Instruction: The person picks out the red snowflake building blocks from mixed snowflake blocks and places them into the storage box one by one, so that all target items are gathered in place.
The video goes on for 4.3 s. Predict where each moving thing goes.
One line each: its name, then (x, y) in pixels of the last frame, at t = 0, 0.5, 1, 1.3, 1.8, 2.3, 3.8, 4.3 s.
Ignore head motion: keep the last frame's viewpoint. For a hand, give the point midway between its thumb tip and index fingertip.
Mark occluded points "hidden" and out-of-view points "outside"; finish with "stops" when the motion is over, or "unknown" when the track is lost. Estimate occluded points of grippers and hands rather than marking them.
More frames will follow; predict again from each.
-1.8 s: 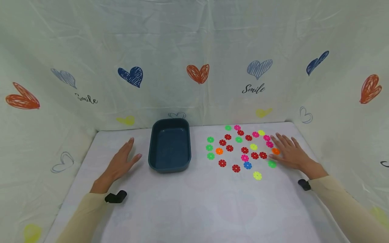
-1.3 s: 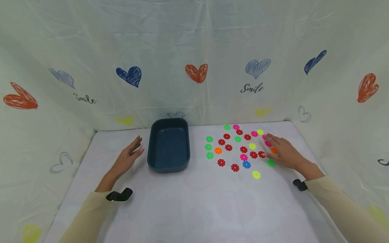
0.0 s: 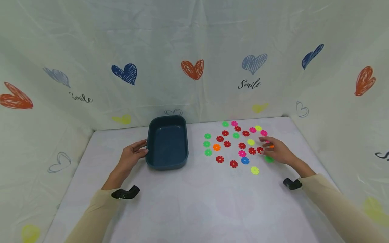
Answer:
red snowflake block: (260, 151) (260, 151) (260, 151) (260, 150) (261, 150) (261, 151) (251, 141) (242, 139)
right hand: (260, 147) (258, 148) (256, 151) (256, 151) (258, 151) (260, 152) (252, 140) (242, 138)

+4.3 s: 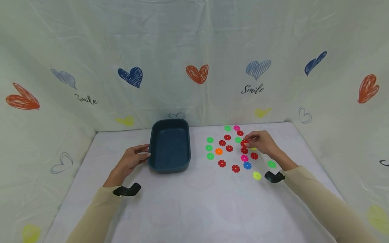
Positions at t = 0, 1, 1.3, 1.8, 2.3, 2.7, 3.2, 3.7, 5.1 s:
red snowflake block: (244, 143) (222, 142) (217, 142) (208, 141) (200, 142) (193, 142) (186, 142) (180, 141) (167, 137)
right hand: (245, 143) (221, 142) (217, 141) (208, 141) (199, 141) (193, 142) (185, 141) (178, 140) (166, 136)

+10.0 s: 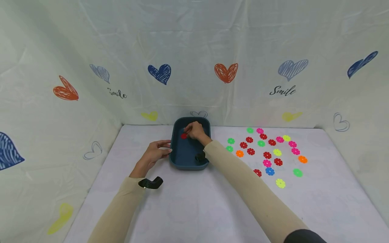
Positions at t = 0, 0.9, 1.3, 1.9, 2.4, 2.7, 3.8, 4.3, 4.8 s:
right hand: (184, 135) (189, 133) (198, 133) (215, 138) (228, 144) (239, 148) (244, 162) (242, 164) (239, 165)

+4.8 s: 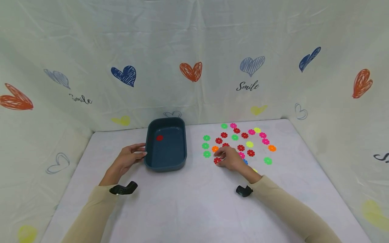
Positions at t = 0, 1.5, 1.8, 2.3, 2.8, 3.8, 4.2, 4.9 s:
red snowflake block: (218, 161) (219, 162) (218, 163) (214, 157) (209, 151) (194, 141) (188, 138) (178, 133)
right hand: (214, 161) (216, 163) (217, 163) (214, 157) (208, 151) (192, 141) (186, 137) (176, 133)

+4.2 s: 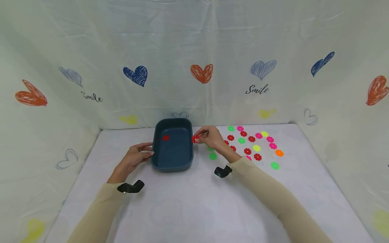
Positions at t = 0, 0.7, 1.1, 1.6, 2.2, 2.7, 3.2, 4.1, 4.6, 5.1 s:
red snowflake block: (195, 139) (186, 134) (181, 133) (176, 131) (173, 129) (171, 133) (166, 138) (166, 143) stops
right hand: (194, 138) (184, 133) (180, 132) (174, 130) (171, 129) (168, 133) (164, 138) stops

